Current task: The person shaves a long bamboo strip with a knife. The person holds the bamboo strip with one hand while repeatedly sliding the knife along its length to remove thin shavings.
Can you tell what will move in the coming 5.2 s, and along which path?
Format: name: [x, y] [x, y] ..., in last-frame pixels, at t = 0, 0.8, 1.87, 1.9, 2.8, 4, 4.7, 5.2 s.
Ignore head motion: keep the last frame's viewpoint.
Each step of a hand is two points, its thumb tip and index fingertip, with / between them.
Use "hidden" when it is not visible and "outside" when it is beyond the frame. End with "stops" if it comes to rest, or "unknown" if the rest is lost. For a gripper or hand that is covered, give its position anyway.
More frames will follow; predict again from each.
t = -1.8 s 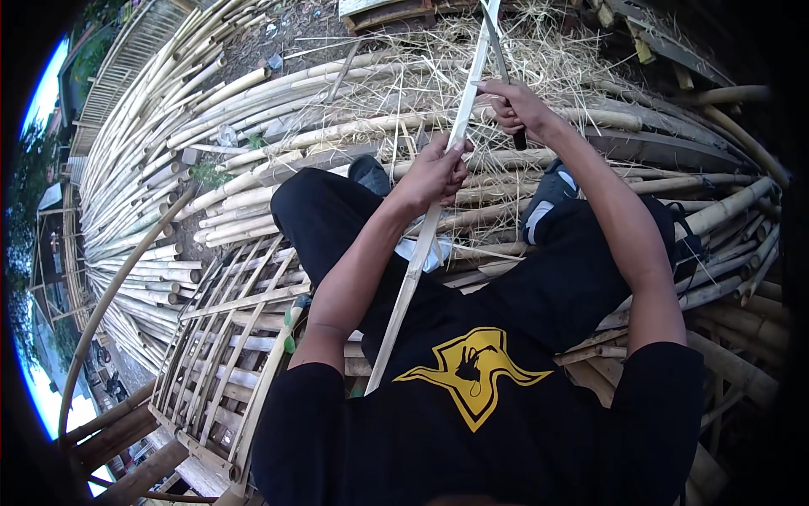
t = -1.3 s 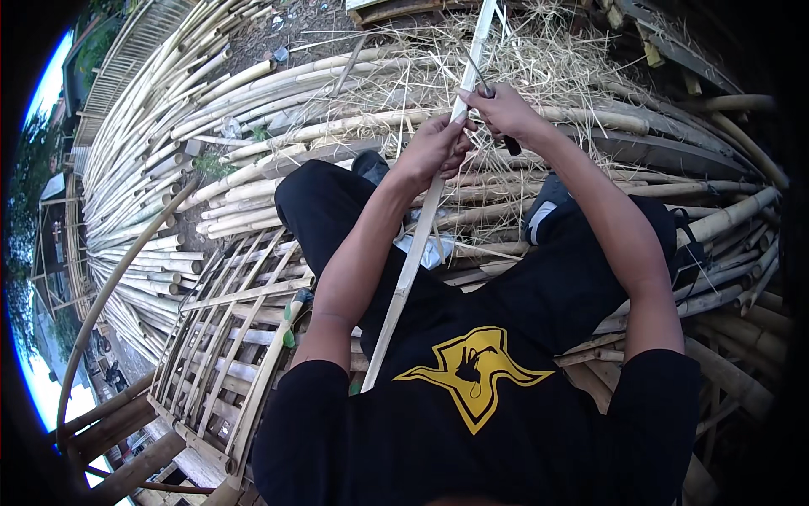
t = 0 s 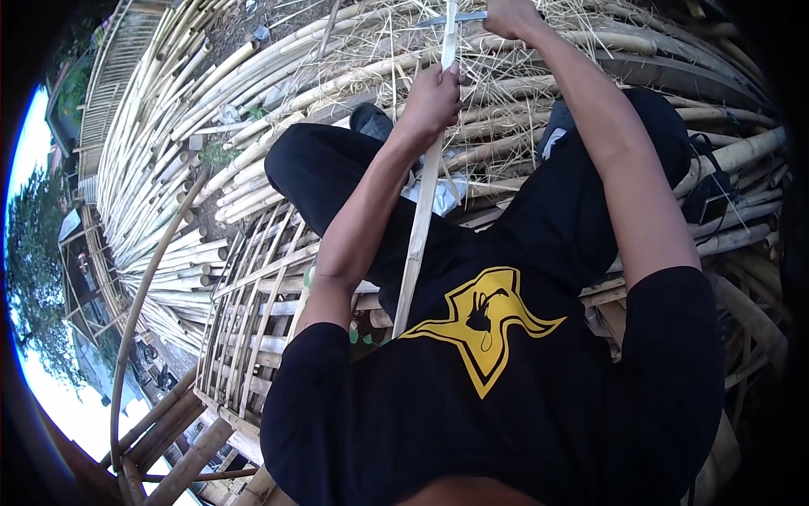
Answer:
long bamboo strip: [434, 152] [429, 138] [425, 150] [424, 148] [426, 143] stops
knife with black handle: [470, 16] [485, 15] [487, 17] [484, 15] [464, 56] outside [460, 55] [469, 13]
left hand: [456, 65]/[458, 83] [453, 68]/[455, 83] [450, 73]/[451, 86] [449, 72]/[450, 84] [441, 70]/[446, 84] [452, 92]/[453, 107] [446, 77]/[446, 89] [441, 71]/[443, 85]
right hand: [491, 25]/[499, 20] [487, 37]/[514, 40] [493, 21]/[510, 24] [492, 21]/[509, 24] [477, 66]/[501, 65] outside [482, 64]/[499, 63] [486, 21]/[509, 31]

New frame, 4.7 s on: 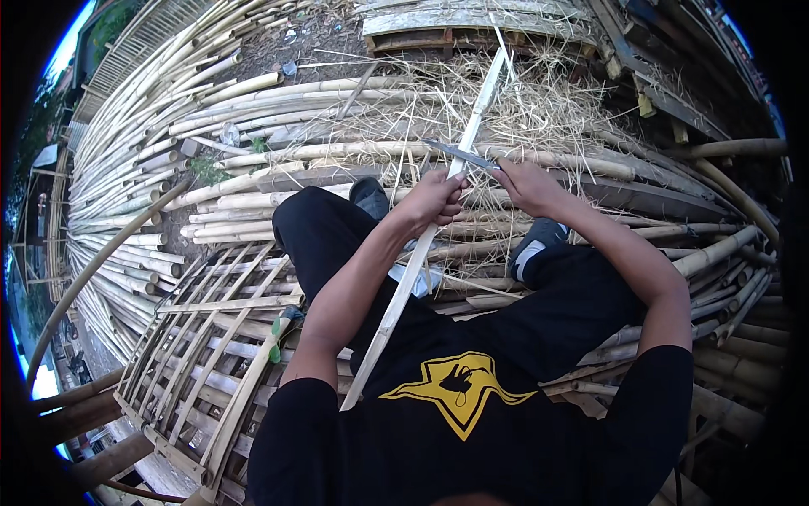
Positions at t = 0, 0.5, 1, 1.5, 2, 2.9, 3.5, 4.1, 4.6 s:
long bamboo strip: [432, 225] [432, 225] [435, 218] [428, 228] [424, 227] [286, 146] [355, 82] [319, 61] [349, 66]
knife with black handle: [478, 161] [495, 125] [451, 168] [491, 121] [468, 156] [470, 152] [451, 189] [448, 195] [454, 191]
left hand: [464, 178]/[462, 189] [462, 171]/[460, 184] [460, 176]/[462, 187] [458, 168]/[459, 186] [458, 167]/[448, 188] [406, 140]/[408, 139] [434, 159]/[427, 164] [326, 53]/[299, 58] [314, 15]/[363, 51]
right hand: [495, 174]/[507, 175] [507, 136]/[521, 148] [474, 177]/[488, 180] [502, 131]/[514, 144] [479, 159]/[495, 171] [476, 164]/[483, 166] [450, 201]/[454, 210] stops

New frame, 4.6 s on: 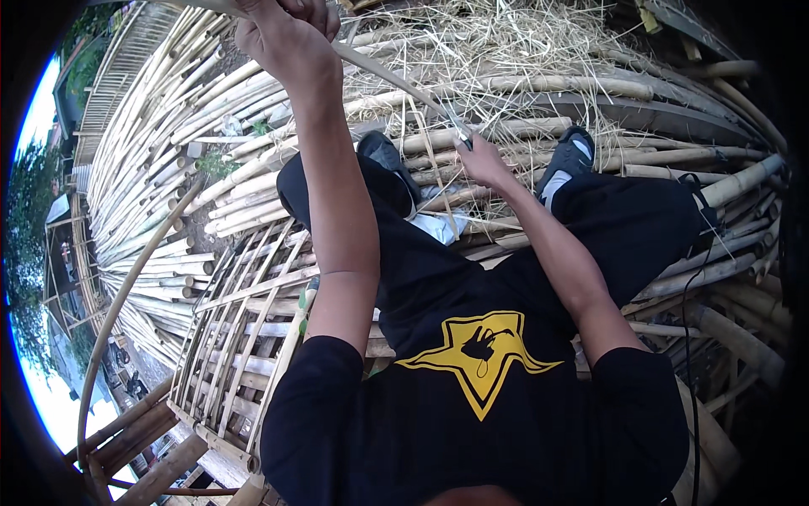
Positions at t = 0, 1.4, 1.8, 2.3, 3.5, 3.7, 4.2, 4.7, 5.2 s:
long bamboo strip: [284, 23] [297, 35] [338, 23] [319, 32] [299, 46] [310, 29] [296, 48] [292, 48] [219, 99]
knife with black handle: [460, 129] [449, 107] [469, 133] [460, 133] [454, 88] [473, 142] [457, 95] [456, 122] [473, 128]
left hand: outside/[298, 5] outside/[283, 18] outside/[340, 17] outside/[337, 14] [238, 11]/[316, 28] [243, 5]/[324, 22] [237, 11]/[312, 29] [240, 7]/[315, 28] [132, 104]/[214, 96]
right hand: [458, 138]/[462, 153] [455, 118]/[456, 140] [465, 146]/[474, 166] [460, 144]/[464, 169] [455, 109]/[461, 115] [466, 151]/[474, 152] [457, 114]/[460, 127] [456, 129]/[464, 138] [467, 135]/[475, 146]

